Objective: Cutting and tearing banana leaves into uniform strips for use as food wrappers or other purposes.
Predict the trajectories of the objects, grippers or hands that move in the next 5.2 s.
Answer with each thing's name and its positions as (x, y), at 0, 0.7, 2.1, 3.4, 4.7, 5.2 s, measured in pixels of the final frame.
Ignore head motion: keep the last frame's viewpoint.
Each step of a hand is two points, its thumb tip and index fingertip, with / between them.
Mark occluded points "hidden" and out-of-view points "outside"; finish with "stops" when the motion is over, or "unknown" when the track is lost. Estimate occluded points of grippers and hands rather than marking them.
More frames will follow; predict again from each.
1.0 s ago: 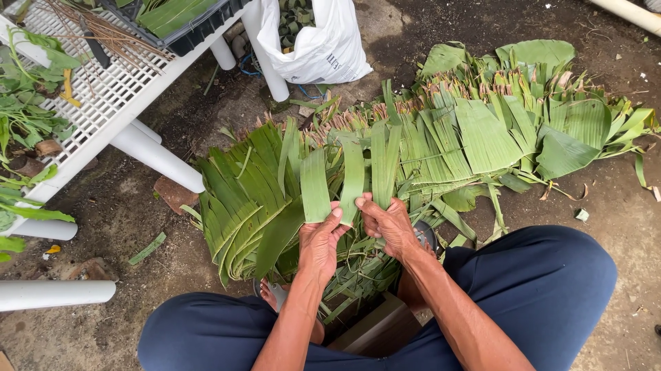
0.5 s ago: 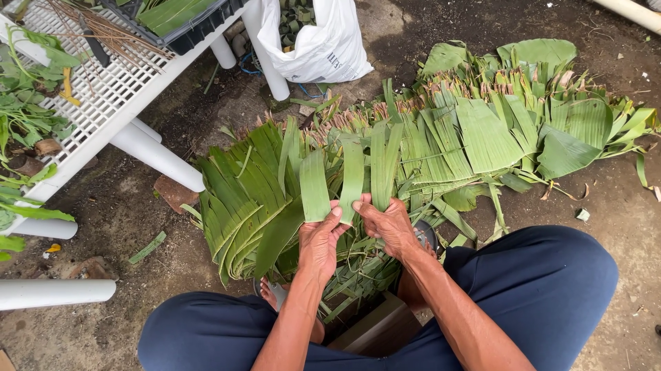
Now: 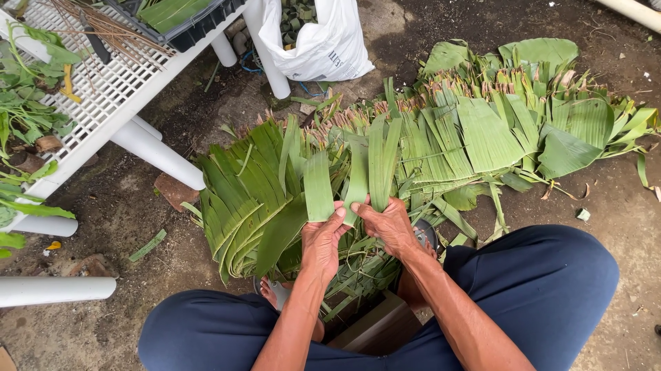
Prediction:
bunch of banana leaf strips: (381, 165) (381, 167) (382, 168) (457, 114) (413, 167) (391, 167)
partly torn banana leaf section: (313, 201) (314, 202) (315, 204) (306, 208) (303, 190) (290, 195)
left hand: (341, 212)/(337, 204) (345, 213)/(340, 204) (347, 215)/(340, 205) (342, 215)/(338, 208) (325, 197)/(334, 189) (325, 211)/(330, 206)
right hand: (354, 206)/(361, 210) (355, 206)/(362, 210) (354, 206)/(363, 212) (422, 136)/(427, 144) (391, 181)/(391, 181) (376, 201)/(368, 195)

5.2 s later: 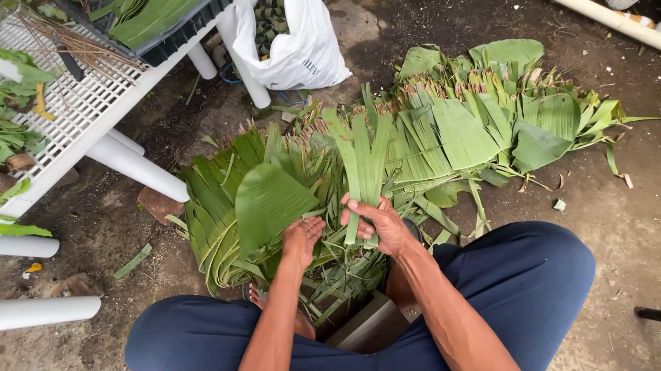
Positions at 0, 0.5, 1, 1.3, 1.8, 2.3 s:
bunch of banana leaf strips: (364, 170) (343, 183) (330, 192) (310, 200) (275, 202) (148, 164)
partly torn banana leaf section: (271, 202) (277, 198) (274, 197) (262, 196) (230, 210) (135, 205)
left hand: (306, 217)/(312, 212) (319, 224)/(322, 228) (314, 206)/(320, 204) (315, 206)/(315, 207) (285, 187)/(302, 207) (157, 156)/(181, 178)
right hand: (351, 203)/(343, 198) (337, 206)/(331, 207) (331, 213)/(320, 225) (327, 210)/(309, 229) (289, 248)/(294, 262) (106, 108)/(127, 126)

